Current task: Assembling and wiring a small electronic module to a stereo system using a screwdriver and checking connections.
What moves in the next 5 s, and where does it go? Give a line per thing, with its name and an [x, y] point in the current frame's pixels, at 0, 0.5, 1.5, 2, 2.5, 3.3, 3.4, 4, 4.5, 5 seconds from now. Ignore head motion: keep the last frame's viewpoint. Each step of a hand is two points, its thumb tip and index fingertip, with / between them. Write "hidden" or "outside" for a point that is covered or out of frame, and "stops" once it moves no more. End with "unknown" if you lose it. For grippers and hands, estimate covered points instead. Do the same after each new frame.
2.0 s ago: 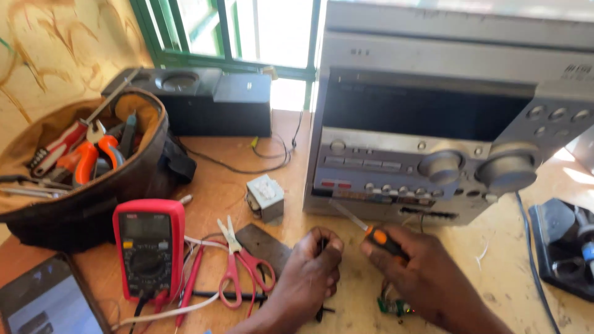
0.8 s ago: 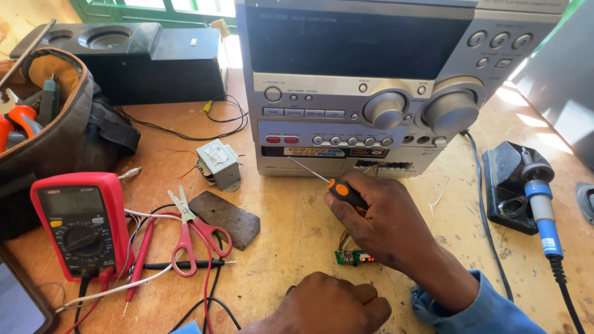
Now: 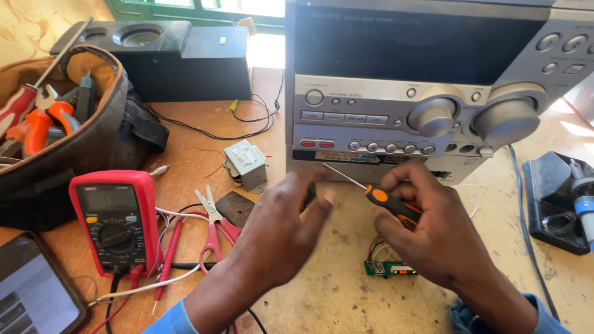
orange and black screwdriver: [382, 198] [355, 233] [355, 236] [355, 236] [351, 239] [347, 236] [352, 235] [360, 229] [359, 222] [353, 234]
black plastic module faceplate: [309, 195] [265, 212] [263, 210] [263, 210] [262, 210] [268, 210] [270, 213] [273, 210] stops
left hand: [328, 193]/[332, 183] [257, 157]/[288, 157] [256, 161]/[287, 158] [256, 161]/[285, 158] [252, 160]/[281, 159] [264, 165]/[287, 170] [266, 166]/[289, 170] [268, 168]/[288, 170] [265, 167]/[285, 170] [264, 167]/[283, 170]
right hand: [378, 214]/[384, 194] [357, 246]/[355, 226] [356, 248]/[352, 231] [356, 248]/[353, 231] [352, 256]/[346, 234] [346, 252]/[350, 242] [349, 250]/[352, 231] [362, 222]/[361, 207] [363, 231]/[364, 211] [353, 235]/[349, 228]

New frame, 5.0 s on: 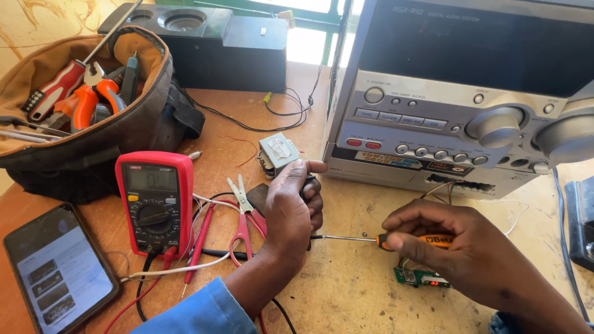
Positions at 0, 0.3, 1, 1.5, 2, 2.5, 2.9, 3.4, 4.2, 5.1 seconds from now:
orange and black screwdriver: [390, 241] [393, 242] [386, 242] [385, 247] [377, 248] [385, 215] [390, 200] [337, 260] [357, 286] [357, 286]
black plastic module faceplate: [307, 204] [307, 204] [325, 229] [332, 234] [330, 233] [322, 222] [316, 219] [298, 201] [333, 226] [345, 236]
green circuit board with wires: [422, 278] [422, 278] [422, 278] [422, 278] [422, 278] [422, 278] [422, 278] [422, 278] [422, 278] [420, 258]
left hand: [303, 165]/[321, 169] [301, 164]/[316, 169] [314, 170]/[331, 182] [319, 175]/[336, 188] [318, 175]/[334, 188] [311, 170]/[328, 183] [307, 170]/[320, 176] [289, 171]/[303, 145] [325, 187]/[362, 172] [352, 198]/[361, 191]
right hand: [392, 242]/[385, 235] [391, 258]/[388, 236] [356, 258]/[368, 257] [360, 263]/[361, 257] [352, 263]/[357, 258] [376, 227]/[383, 226] [376, 214]/[387, 211] [344, 282]/[340, 257] [443, 303]/[445, 269] [432, 278]/[425, 256]

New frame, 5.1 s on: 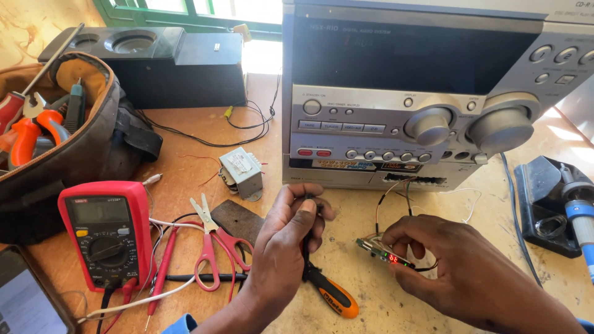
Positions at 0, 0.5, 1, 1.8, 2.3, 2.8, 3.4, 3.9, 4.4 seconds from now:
black plastic module faceplate: [307, 241] [315, 235] [317, 236] [344, 244] [345, 250] [345, 247] [348, 252] [368, 254] [368, 256]
green circuit board with wires: [384, 253] [366, 259] [357, 252] [385, 267] [390, 275] [390, 274] [393, 276] [403, 281] [403, 281]
left hand: [310, 203]/[319, 194] [349, 227]/[344, 243] [349, 230]/[347, 241] [363, 247]/[365, 249] [362, 249]/[361, 246] [362, 248]/[361, 245] [366, 251]/[365, 245] [379, 265]/[370, 257] [380, 263]/[371, 255]
right hand: [395, 271]/[388, 250] [368, 272]/[368, 259] [367, 263]/[374, 234] [384, 240]/[374, 231] outside outside outside outside outside

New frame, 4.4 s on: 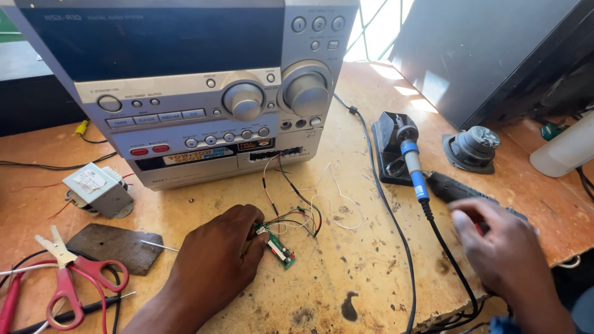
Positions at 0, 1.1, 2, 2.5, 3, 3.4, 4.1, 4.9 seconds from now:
black plastic module faceplate: [251, 234] hidden hidden hidden hidden hidden [248, 225] [221, 229]
grey glue gun with red trigger: [469, 199] [494, 213] [494, 213] [494, 213] [481, 211] [469, 198] [457, 185] [366, 155]
blue soldering iron: [412, 161] [394, 132] [386, 104] [380, 96] [380, 106] stops
black soldering iron stand: [394, 149] [374, 122] [369, 100] [364, 96] [359, 110] stops
left hand: [263, 237]/[256, 232] [260, 234]/[258, 231] [258, 235]/[257, 231] [261, 237]/[256, 232] [260, 234]/[257, 229] [258, 232]/[257, 227] [253, 233]/[254, 225] [207, 187]/[234, 197]
right hand: [460, 216]/[453, 214] [374, 152]/[400, 147] [356, 127]/[398, 114] [362, 107]/[392, 114] [480, 229]/[536, 241] [463, 222]/[495, 224] [452, 208]/[485, 203] [257, 209]/[259, 212]

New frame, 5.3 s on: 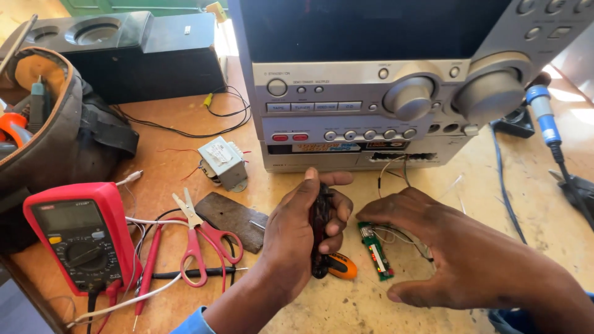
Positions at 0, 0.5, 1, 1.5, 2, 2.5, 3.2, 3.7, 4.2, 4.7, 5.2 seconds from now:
black plastic module faceplate: [320, 230] [325, 230] [322, 230] [333, 233] [333, 236] [331, 231] [336, 231] [332, 231] stops
green circuit board with wires: [375, 250] [375, 252] [374, 243] [361, 238] [358, 245] [361, 240] [361, 237] [359, 237] [356, 236] [353, 236] [350, 236]
left hand: [312, 170]/[348, 181] [317, 191]/[358, 182] [315, 190]/[356, 182] [330, 201]/[354, 180] [321, 197]/[355, 182] [325, 198]/[359, 179] [341, 206]/[369, 174] [339, 207]/[363, 173] [340, 208]/[362, 175] [331, 200]/[356, 179] [325, 200]/[350, 181]
right hand: [384, 296]/[358, 218] [387, 283]/[355, 219] [381, 280]/[367, 211] [367, 275]/[361, 203] [369, 292]/[363, 209] [368, 288]/[366, 211] [369, 284]/[367, 214] [369, 282]/[368, 216] [365, 281]/[362, 215] [361, 286]/[367, 212] [359, 285]/[362, 210]

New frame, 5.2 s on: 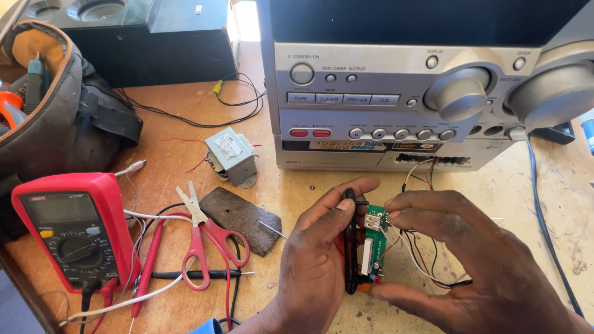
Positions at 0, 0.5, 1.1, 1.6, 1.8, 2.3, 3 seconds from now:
black plastic module faceplate: [350, 241] [353, 244] [353, 245] [352, 246] [354, 247] [367, 243] [353, 208]
green circuit board with wires: [374, 244] [371, 246] [365, 248] [362, 248] [362, 248] [373, 240] [361, 216]
left hand: [347, 202]/[374, 181] [352, 202]/[381, 184] [349, 202]/[379, 185] [348, 200]/[379, 182] [351, 200]/[380, 183] [382, 252]/[386, 192] [374, 236]/[376, 166]
right hand: [381, 299]/[391, 216] [380, 300]/[389, 221] [385, 296]/[376, 224] [383, 290]/[377, 225] [382, 295]/[378, 225] [388, 274]/[385, 218] [462, 204]/[460, 183]

